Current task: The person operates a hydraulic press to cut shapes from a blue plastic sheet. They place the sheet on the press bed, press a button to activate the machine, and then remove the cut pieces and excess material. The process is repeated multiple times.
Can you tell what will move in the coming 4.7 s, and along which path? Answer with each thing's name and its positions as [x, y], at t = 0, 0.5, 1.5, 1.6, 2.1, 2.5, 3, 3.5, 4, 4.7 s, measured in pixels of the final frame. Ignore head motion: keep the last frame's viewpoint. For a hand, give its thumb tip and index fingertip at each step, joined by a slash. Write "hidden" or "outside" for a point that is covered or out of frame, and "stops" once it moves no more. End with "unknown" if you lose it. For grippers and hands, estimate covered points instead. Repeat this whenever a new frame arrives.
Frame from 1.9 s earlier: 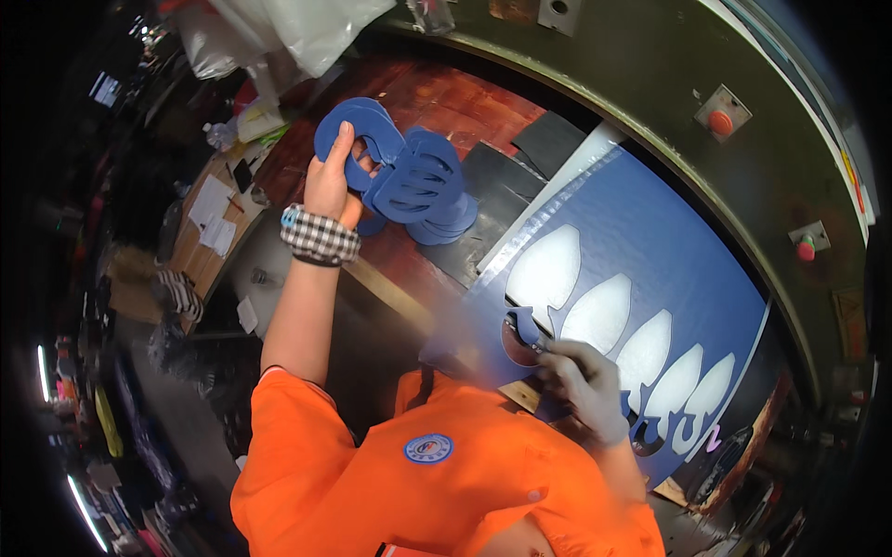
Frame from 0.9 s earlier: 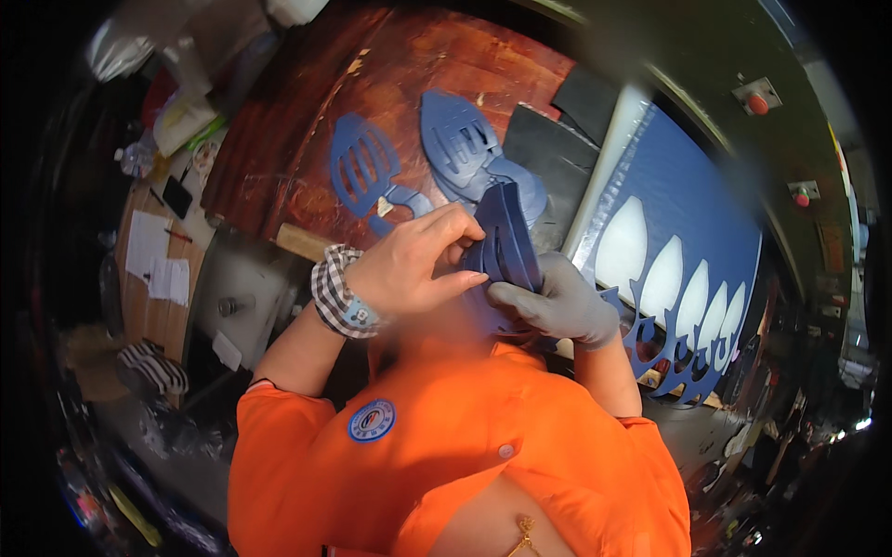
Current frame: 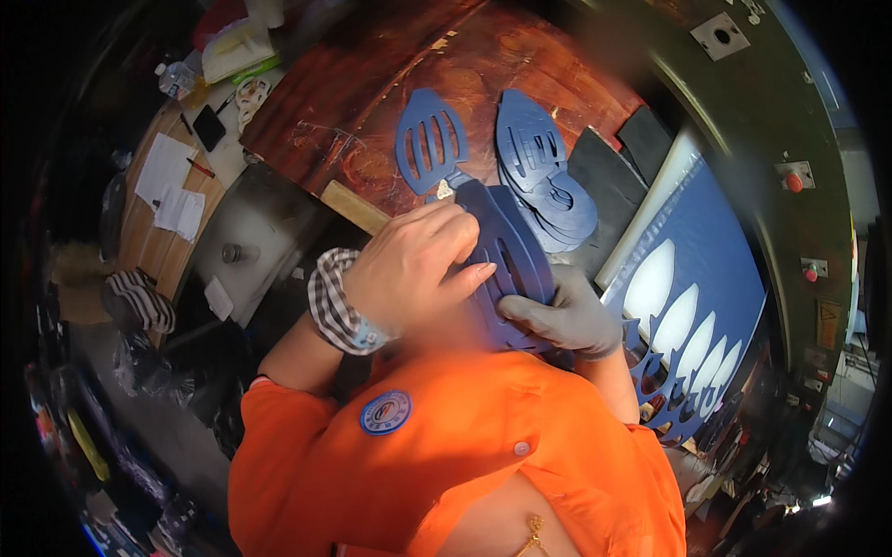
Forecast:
stack of blue slotted cut pieces: [502, 262] [497, 255] [500, 248] [495, 246] [422, 149] [418, 146] stops
blue slotted cut piece: hidden hidden hidden hidden hidden [520, 146] [591, 165] [625, 306] [659, 328] [640, 340]
left hand: [477, 269]/[448, 256] [391, 180]/[371, 204] [453, 267]/[434, 254] [445, 229]/[425, 230] [388, 177]/[363, 139] [395, 158]/[368, 116] [545, 190]/[557, 136] [599, 338]/[619, 280] [617, 370]/[614, 327] [611, 359]/[612, 324]
right hand: [503, 306]/[492, 296] [505, 283]/[494, 277] [504, 282]/[490, 279] [505, 289]/[485, 281] [485, 207]/[506, 147] [540, 158]/[560, 152] [604, 191]/[599, 184] [620, 306]/[609, 315] [650, 342]/[635, 349] [628, 361]/[618, 362]

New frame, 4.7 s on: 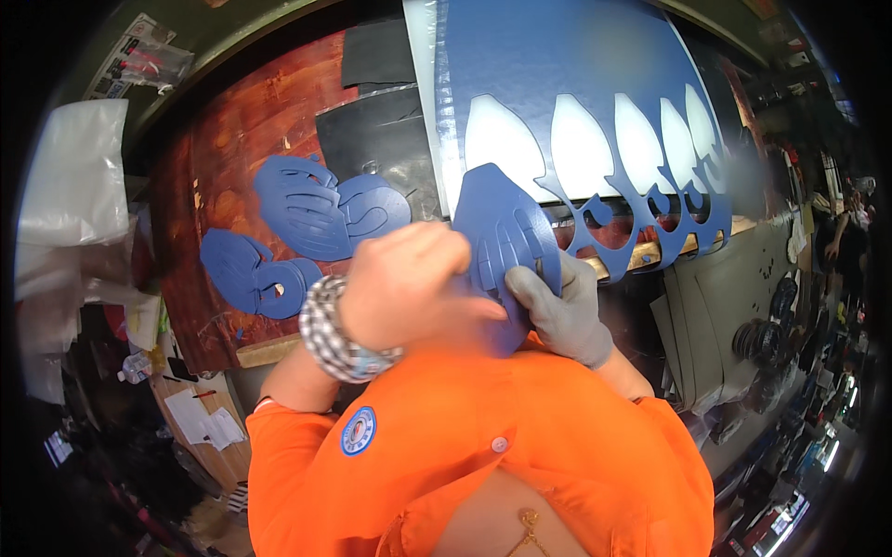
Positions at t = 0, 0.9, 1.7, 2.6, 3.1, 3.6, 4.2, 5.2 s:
blue slotted cut piece: [502, 244] [522, 293] [528, 320] [495, 286] [480, 260] [468, 240] [485, 207] [470, 220]
left hand: [482, 296]/[442, 270] [492, 281]/[467, 285] [505, 307]/[488, 296] [474, 287]/[425, 276] [475, 286]/[443, 252] [329, 157]/[341, 144] [494, 283]/[450, 255] [472, 332]/[445, 321]
right hand: [511, 274]/[504, 283] [514, 289]/[502, 299] [524, 318]/[510, 308] [495, 306]/[476, 295] [477, 297]/[469, 288] [485, 250]/[470, 250] [493, 241]/[481, 250] [483, 216]/[480, 219]

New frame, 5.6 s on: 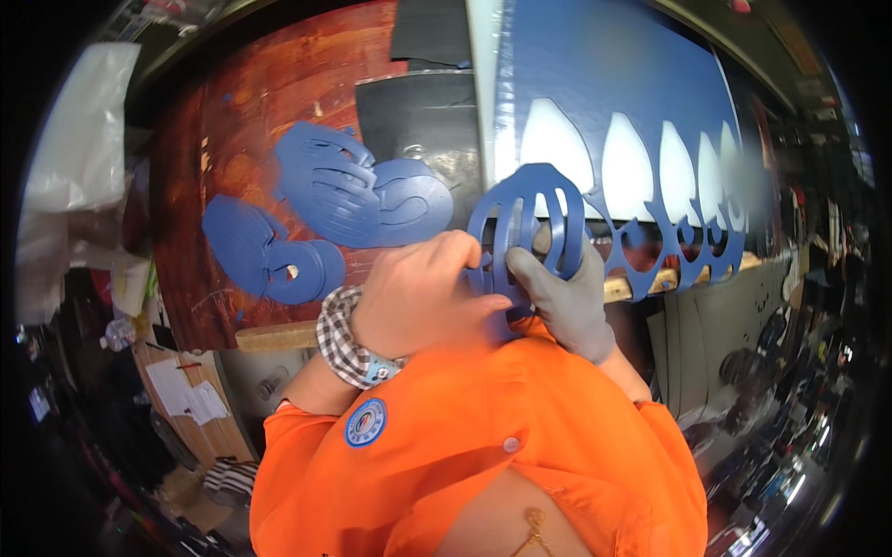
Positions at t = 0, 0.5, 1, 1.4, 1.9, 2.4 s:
blue slotted cut piece: [524, 234] [479, 206] [247, 237] [244, 230] [227, 239] [248, 237]
blue slotted cut piece: [334, 185] [334, 185] [334, 185] [340, 183] [352, 171] [392, 172]
left hand: [501, 302]/[467, 269] [353, 256]/[360, 238] [250, 267]/[235, 261] [252, 264]/[223, 254] [216, 284]/[195, 254] [251, 270]/[223, 255]
right hand: [512, 257]/[524, 243] [470, 218]/[479, 232] [359, 194]/[362, 153] [366, 194]/[369, 156] [372, 155]/[378, 146] [434, 146]/[418, 135]

